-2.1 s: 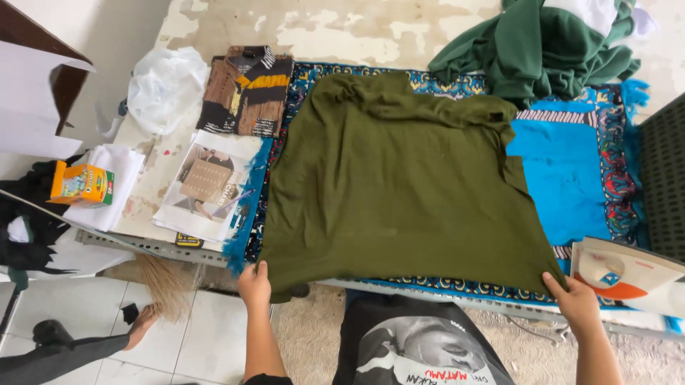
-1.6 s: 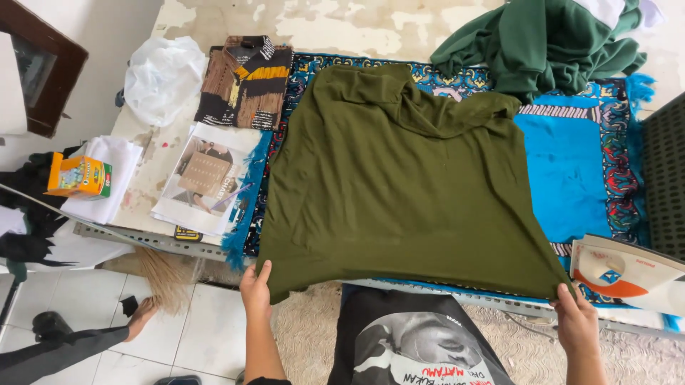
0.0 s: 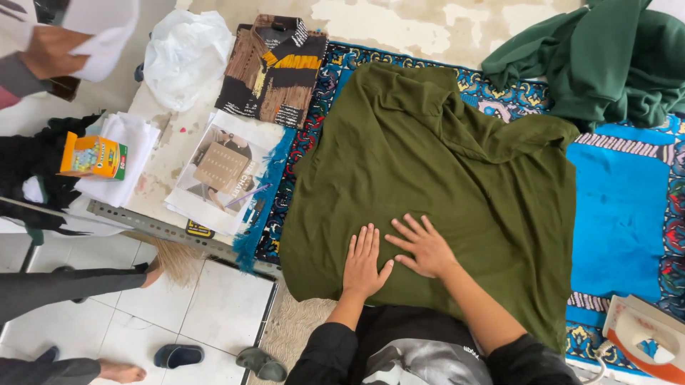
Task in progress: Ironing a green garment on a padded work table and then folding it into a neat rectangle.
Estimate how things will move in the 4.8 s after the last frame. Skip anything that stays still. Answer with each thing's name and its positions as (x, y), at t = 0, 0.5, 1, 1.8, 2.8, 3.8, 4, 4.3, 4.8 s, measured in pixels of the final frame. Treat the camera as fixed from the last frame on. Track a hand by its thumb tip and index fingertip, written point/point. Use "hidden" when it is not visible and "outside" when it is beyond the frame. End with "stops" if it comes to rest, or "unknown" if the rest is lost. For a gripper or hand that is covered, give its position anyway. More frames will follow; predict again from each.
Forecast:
olive green shirt: (430, 201) (429, 199) (428, 198) (429, 199) (429, 202) (435, 215) (435, 212) (443, 181) (481, 121)
left hand: (392, 263)/(378, 231) (392, 263)/(384, 231) (391, 263)/(378, 230) (392, 263)/(381, 230) (392, 260)/(387, 233) (301, 284)/(291, 284) (288, 280)/(294, 267) (296, 179)/(307, 180) (244, 125)/(259, 102)
right hand: (395, 260)/(385, 236) (442, 220)/(460, 196) (459, 221)/(466, 198) (448, 238)/(462, 210) (503, 288)/(520, 266) (541, 343)/(542, 346) (559, 352)/(554, 353) (599, 226)/(596, 228) outside

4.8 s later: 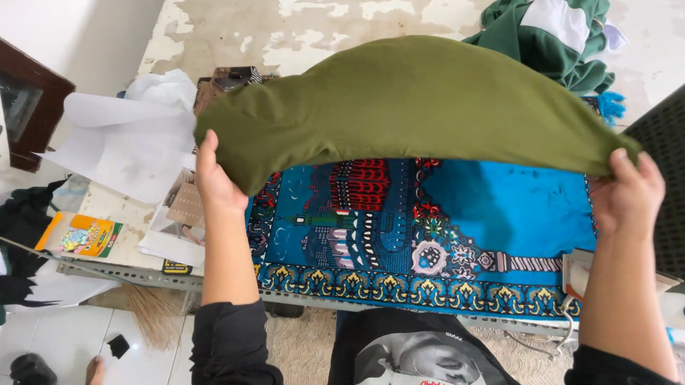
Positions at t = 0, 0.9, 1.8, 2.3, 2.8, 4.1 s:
olive green shirt: (407, 109) (396, 182) (400, 188) (395, 186) (390, 182) (396, 179)
left hand: (211, 134)/(223, 119) (261, 266)/(257, 285) (274, 234)/(263, 235) (257, 242)/(251, 243) (292, 239)/(276, 221) (317, 232)/(303, 216)
right hand: (614, 150)/(626, 158) (534, 281)/(534, 285) (539, 295)/(538, 304) (538, 295)/(539, 303) (490, 245)/(510, 227) (486, 260)/(508, 237)

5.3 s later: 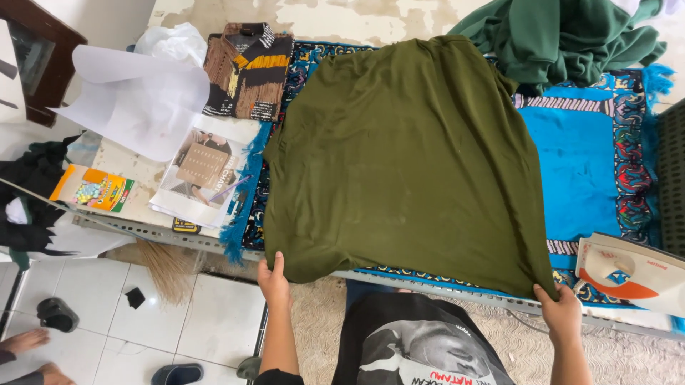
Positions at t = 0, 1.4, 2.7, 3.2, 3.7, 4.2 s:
olive green shirt: (405, 166) (405, 163) (397, 162) (405, 161) (409, 180) (407, 177)
left hand: (277, 253)/(278, 252) (282, 261)/(284, 261) (270, 260)/(276, 263) (268, 263)/(264, 289) (269, 290)/(272, 289) (255, 267)/(254, 263)
right hand: (538, 286)/(543, 289) (554, 288)/(557, 285) (552, 284)/(542, 289) (553, 294)/(563, 288) (559, 329)/(569, 321) (572, 304)/(569, 300)

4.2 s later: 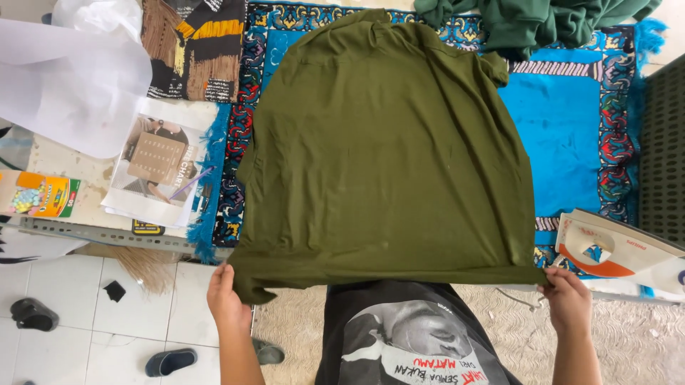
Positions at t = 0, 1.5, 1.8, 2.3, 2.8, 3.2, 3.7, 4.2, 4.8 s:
olive green shirt: (385, 158) (384, 134) (381, 129) (389, 161) (385, 164) (387, 164) (387, 165) (389, 164) (398, 164)
left hand: (228, 268)/(227, 263) (255, 214)/(250, 208) (220, 206)/(225, 204) (231, 243)/(225, 234) (224, 234)/(224, 236) (230, 232)/(223, 233) (232, 234)/(224, 235) (233, 234)/(227, 234) (237, 231)/(232, 232)
right hand: (549, 278)/(547, 273) (531, 219)/(530, 229) (554, 225)/(555, 229) (541, 272)/(541, 273) (539, 266)/(537, 268) (535, 269)/(549, 280) stops

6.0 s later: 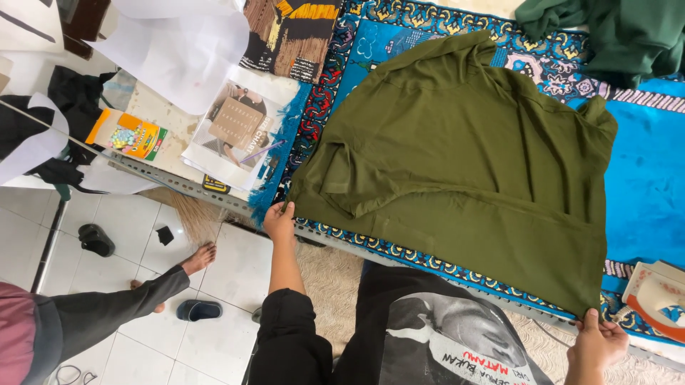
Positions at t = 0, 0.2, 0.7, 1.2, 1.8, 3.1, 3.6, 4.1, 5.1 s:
left hand: (291, 203)/(285, 203) (291, 203)/(285, 203) (289, 202)/(284, 203) (288, 203)/(283, 203) (351, 194)/(317, 171) (315, 201)/(303, 191) (292, 201)/(287, 201) (283, 195)/(281, 195) (291, 203)/(284, 198)
right hand: (595, 308)/(607, 324) (594, 308)/(606, 323) (593, 308)/(606, 322) (595, 309)/(604, 322) (546, 261)/(561, 250) (538, 262)/(566, 245) (553, 280)/(579, 269) (572, 289)/(595, 280) (592, 303)/(603, 304)

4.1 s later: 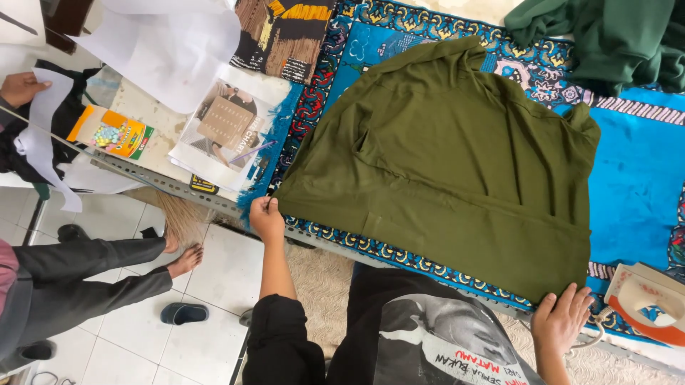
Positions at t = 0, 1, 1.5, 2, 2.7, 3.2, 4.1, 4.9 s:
olive green shirt: (447, 171) (445, 172) (446, 172) (445, 173) (442, 170) (443, 170) (427, 167) (442, 169)
left hand: (272, 198)/(269, 198) (279, 206)/(273, 201) (285, 211)/(278, 206) (278, 204)/(275, 206) (274, 205)/(272, 200) (274, 205)/(272, 203) (352, 199)/(350, 187) (491, 222)/(494, 215)
right hand: (554, 293)/(577, 284) (574, 306)/(584, 306) (572, 306)/(579, 314) (573, 304)/(576, 311) (570, 310)/(567, 313) (570, 310)/(572, 321) (565, 309)/(568, 308) (557, 312)/(568, 310)

